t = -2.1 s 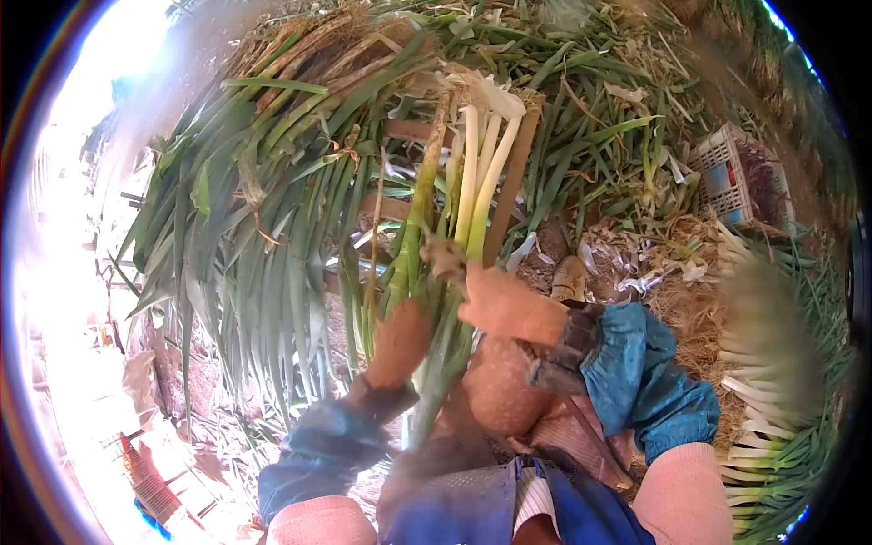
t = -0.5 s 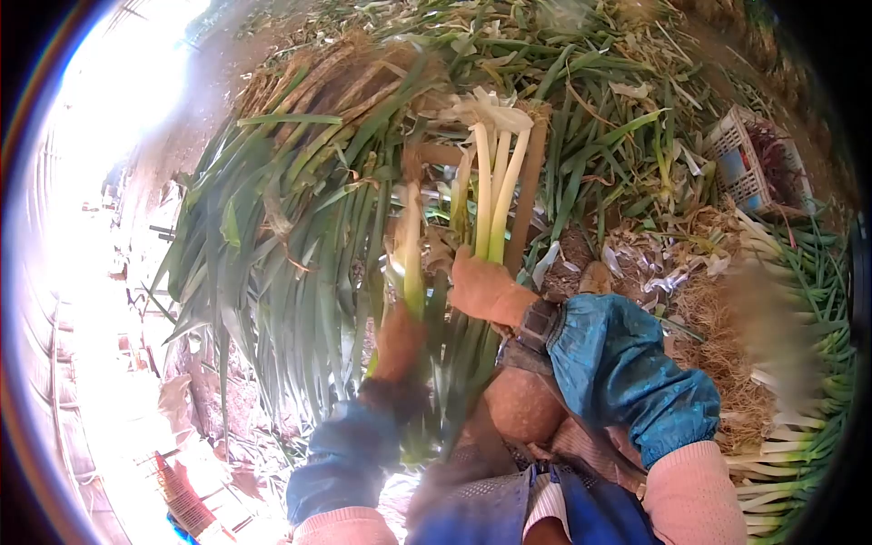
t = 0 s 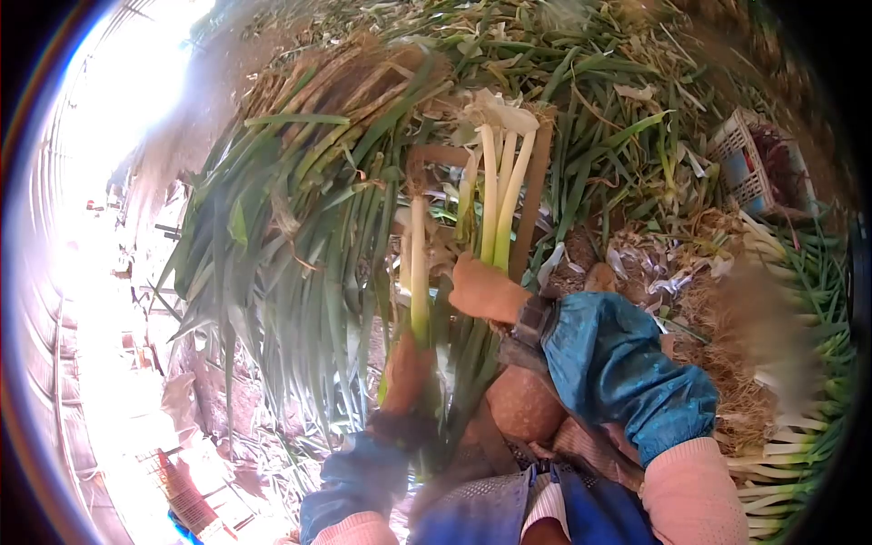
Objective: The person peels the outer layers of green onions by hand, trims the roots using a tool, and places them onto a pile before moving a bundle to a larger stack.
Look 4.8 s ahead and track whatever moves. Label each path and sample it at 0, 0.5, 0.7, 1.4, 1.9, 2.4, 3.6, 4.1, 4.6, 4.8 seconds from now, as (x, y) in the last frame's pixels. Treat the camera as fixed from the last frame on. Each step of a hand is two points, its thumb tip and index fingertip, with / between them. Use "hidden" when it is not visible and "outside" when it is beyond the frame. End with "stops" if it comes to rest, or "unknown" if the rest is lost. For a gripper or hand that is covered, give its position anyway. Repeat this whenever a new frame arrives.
air nozzle peeling tool: (441, 253) (504, 209) (507, 214) (472, 212) (437, 245) (420, 268) (424, 281) (414, 267) (440, 254) (502, 197)
green onion: (420, 316) (432, 154) (480, 238) (456, 255) stops
green onion: hidden hidden hidden hidden hidden (401, 240) (383, 277) (397, 330) (378, 279) (445, 227)
left hand: (429, 356)/(410, 329) (435, 164)/(423, 154) (482, 264)/(469, 248) (363, 248)/(349, 235) (359, 274)/(335, 265) (446, 315)/(429, 301) (381, 316)/(375, 298) (408, 399)/(394, 378) (389, 339)/(361, 301) (444, 261)/(435, 236)
right hand: (462, 292)/(472, 269) (514, 260)/(529, 233) (518, 250)/(537, 225) (486, 254)/(501, 226) (460, 288)/(470, 249) (448, 313)/(455, 264) (451, 320)/(459, 275) (436, 297)/(442, 273) (464, 285)/(475, 262) (510, 244)/(528, 219)

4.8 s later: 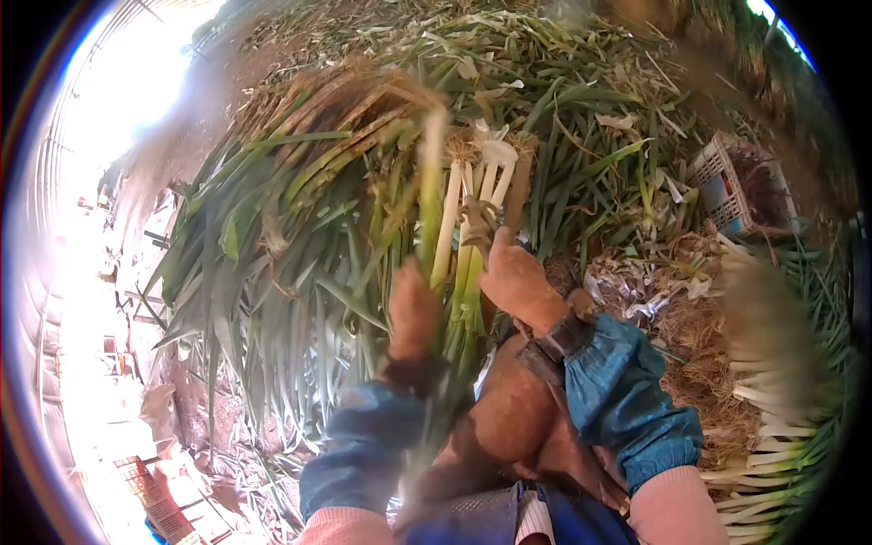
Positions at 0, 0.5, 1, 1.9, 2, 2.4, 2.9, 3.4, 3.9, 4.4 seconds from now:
air nozzle peeling tool: (480, 225) (447, 246) (452, 235) (420, 262) (420, 262) (423, 276) (405, 292) (408, 285) (410, 296) (394, 289)
green onion: (425, 252) (445, 271) stops
green onion: hidden hidden hidden (381, 269) (379, 275) (372, 267) (375, 260) (372, 273) (377, 297) (383, 357)
left hand: (423, 285)/(415, 261) (391, 236)/(388, 232) (344, 59)/(336, 58) (377, 308)/(384, 305) (378, 321)/(388, 316) (374, 271)/(367, 258) (370, 255)/(381, 251) (382, 281)/(384, 271) (390, 313)/(380, 305) (397, 366)/(392, 367)
right hand: (486, 269)/(503, 245) (461, 286)/(474, 260) (463, 277)/(472, 252) (435, 302)/(447, 273) (436, 307)/(448, 277) (442, 318)/(453, 290) (428, 331)/(439, 303) (428, 325)/(439, 291) (433, 335)/(443, 298) (416, 312)/(429, 293)

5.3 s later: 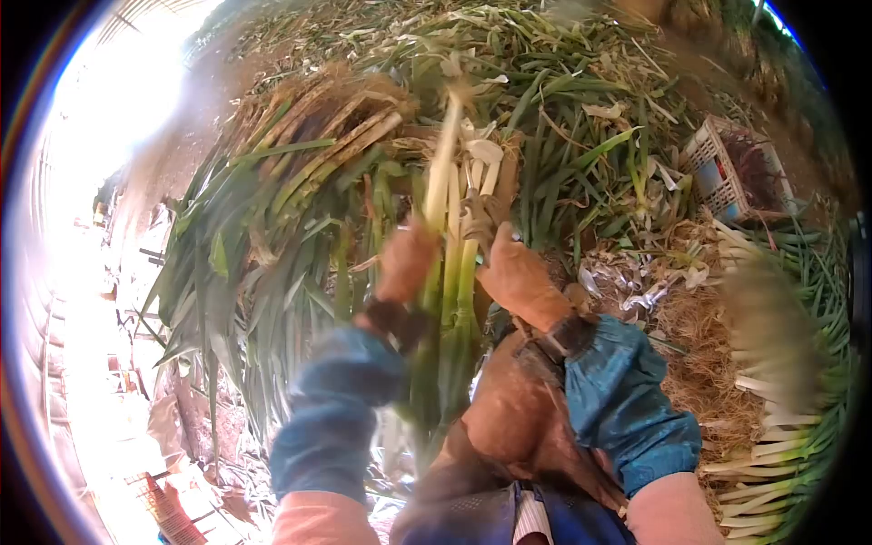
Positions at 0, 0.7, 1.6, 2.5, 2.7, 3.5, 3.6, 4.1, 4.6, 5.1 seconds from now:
air nozzle peeling tool: (480, 222) (415, 263) (429, 258) (430, 258) (435, 256) (407, 272) (407, 290) (422, 261) (457, 223) (449, 236)
green onion: hidden (374, 236) (374, 248) (374, 248) (374, 248) (373, 298) (372, 301) (378, 299) (426, 277) (432, 286)
left hand: (435, 232)/(422, 229) (383, 262)/(371, 261) (388, 247)/(382, 244) (361, 134)/(365, 132) (302, 76)/(278, 58) (376, 323)/(364, 315) (377, 330)/(365, 321) (395, 323)/(380, 310) (436, 304)/(423, 281) (441, 326)/(422, 297)
right hand: (480, 263)/(507, 241) (433, 301)/(445, 271) (444, 295)/(459, 276) (444, 302)/(456, 279) (447, 295)/(462, 278) (424, 315)/(436, 291) (429, 331)/(439, 307) (436, 298)/(452, 270) (465, 258)/(481, 243) (460, 271)/(475, 255)

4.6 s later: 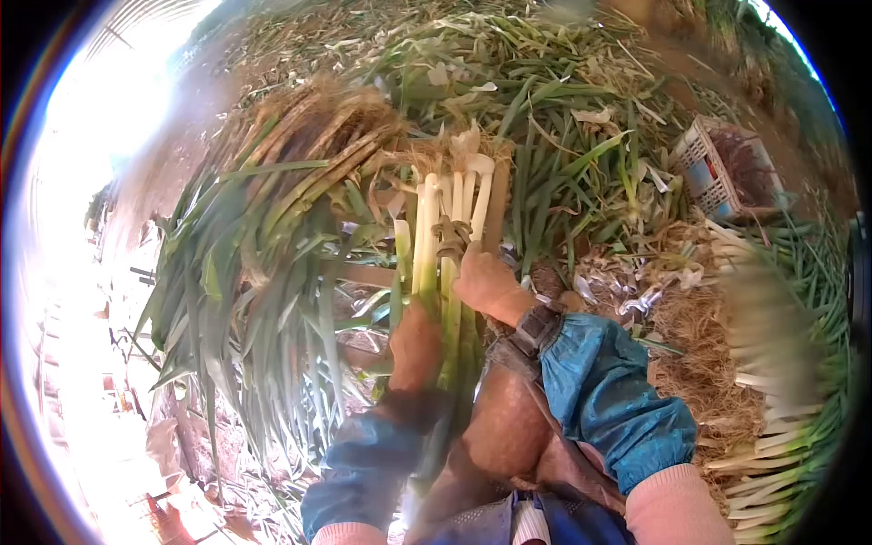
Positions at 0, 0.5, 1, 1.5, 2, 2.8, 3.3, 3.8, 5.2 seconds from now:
air nozzle peeling tool: (452, 240) (445, 253) (445, 254) (451, 244) (425, 264) (405, 291) (425, 295) (425, 287) (453, 256)
green onion: (424, 297) (430, 306) (426, 288) (428, 269) (428, 269) (428, 269) (428, 269) (428, 269) hidden
green onion: hidden hidden hidden hidden hidden (374, 297) (362, 276) (396, 278) (427, 317)
green onion: hidden hidden hidden hidden (259, 214) (296, 240) stops
left hand: (434, 322)/(420, 299) (440, 344)/(419, 316) (445, 319)/(426, 292) (277, 271)/(244, 251) (265, 259)/(257, 250) (409, 339)/(383, 326) (374, 280)/(366, 276) (395, 284)/(390, 275) (440, 329)/(427, 309)
right hand: (462, 275)/(477, 259) (458, 289)/(472, 271) (463, 280)/(479, 264) (456, 287)/(475, 259) (440, 313)/(456, 283) (429, 331)/(440, 297) (448, 334)/(459, 308) (444, 328)/(458, 294) (463, 290)/(482, 271)

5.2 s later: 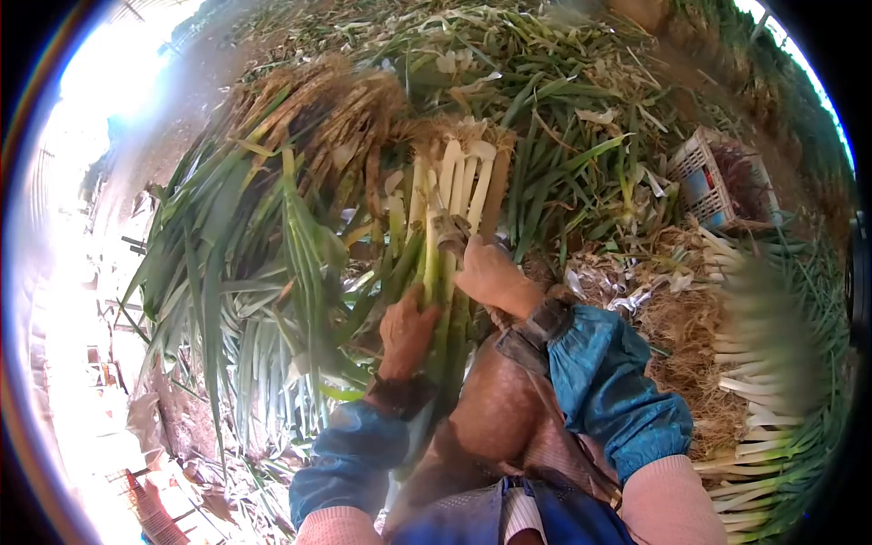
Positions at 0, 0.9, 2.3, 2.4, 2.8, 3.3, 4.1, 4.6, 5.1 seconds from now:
air nozzle peeling tool: (451, 234) (462, 231) (381, 337) (378, 326) (387, 307) (413, 283) (359, 303) (364, 318) (378, 320)
green onion: (431, 279) (415, 266) (392, 271) stops
green onion: (293, 207) (293, 207) (331, 300) (338, 307) (329, 281) (374, 252) (347, 335) (360, 368) (366, 365)
left hand: (433, 306)/(421, 285) (404, 287)/(392, 268) (379, 338)/(347, 329) (383, 345)/(351, 335) (352, 278)/(344, 283) (385, 261)/(374, 251) (369, 349)/(353, 325) (385, 381)/(372, 358) (387, 376)/(372, 351)
right hand: (459, 269)/(478, 252) (462, 264)/(484, 243) (410, 385)/(420, 344) (402, 372)/(414, 334) (409, 353)/(422, 315) (436, 331)/(450, 280) (380, 340)/(388, 295) (392, 353)/(398, 318) (405, 359)/(412, 321)

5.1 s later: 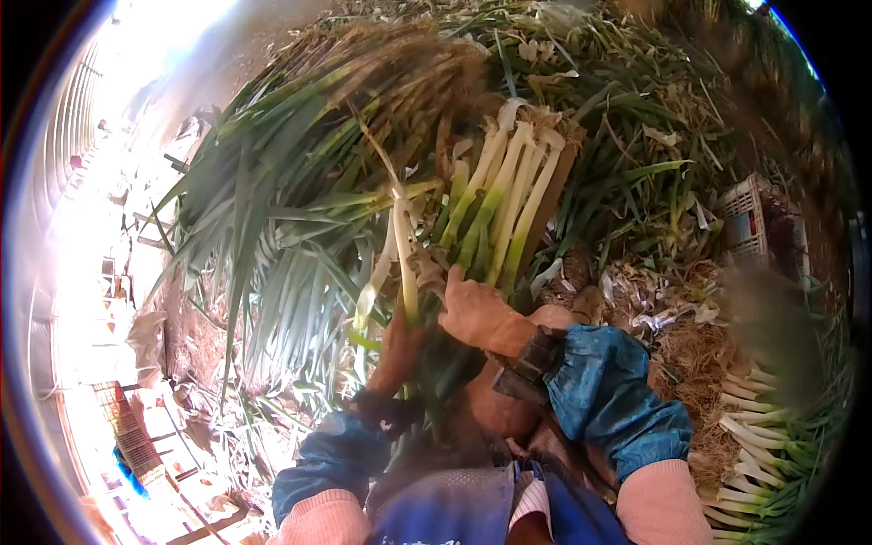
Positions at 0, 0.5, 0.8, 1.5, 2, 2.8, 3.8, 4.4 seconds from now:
air nozzle peeling tool: (431, 270) (439, 259) (442, 269) (491, 220) (424, 259) (426, 251) (456, 239) (491, 215)
green onion: (411, 311) (407, 347) (314, 314) (487, 214) stops
green onion: hidden hidden (346, 202) (340, 202) (389, 252) (385, 213) (394, 196) (438, 217)
left hand: (424, 329)/(414, 302) (414, 367)/(404, 336) (325, 320)/(313, 302) (348, 201)/(332, 184) (409, 290)/(402, 276) (397, 235)/(374, 220) (388, 209)/(384, 198) (433, 242)/(425, 224)
right hand: (449, 314)/(463, 279) (452, 300)/(465, 271) (459, 312)/(474, 283) (496, 264)/(517, 239) (439, 298)/(454, 267) (440, 295)/(457, 262) (472, 292)/(494, 251) (493, 257)/(516, 221)

